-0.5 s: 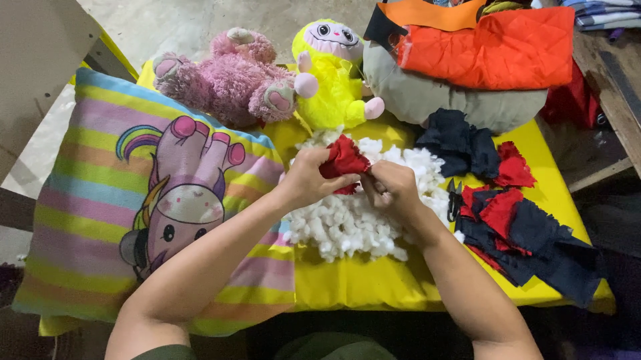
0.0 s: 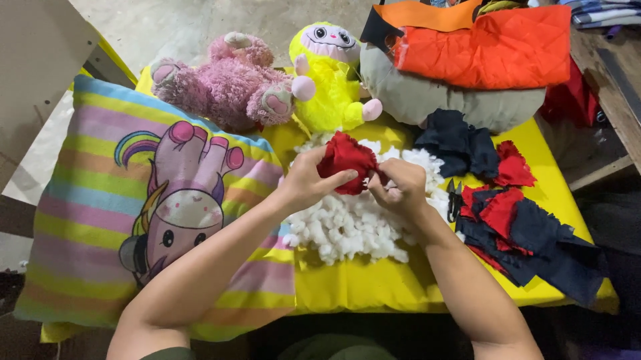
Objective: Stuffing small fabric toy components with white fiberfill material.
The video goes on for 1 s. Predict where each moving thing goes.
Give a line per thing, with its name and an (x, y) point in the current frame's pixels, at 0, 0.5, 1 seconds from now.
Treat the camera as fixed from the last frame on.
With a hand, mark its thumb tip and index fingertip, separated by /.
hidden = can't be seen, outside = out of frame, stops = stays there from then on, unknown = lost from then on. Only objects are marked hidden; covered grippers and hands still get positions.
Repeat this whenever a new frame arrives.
small red fabric piece: (348, 161) (356, 163) (365, 162)
right hand: (373, 171)/(378, 183) (380, 167)/(386, 178) (390, 159)/(391, 171)

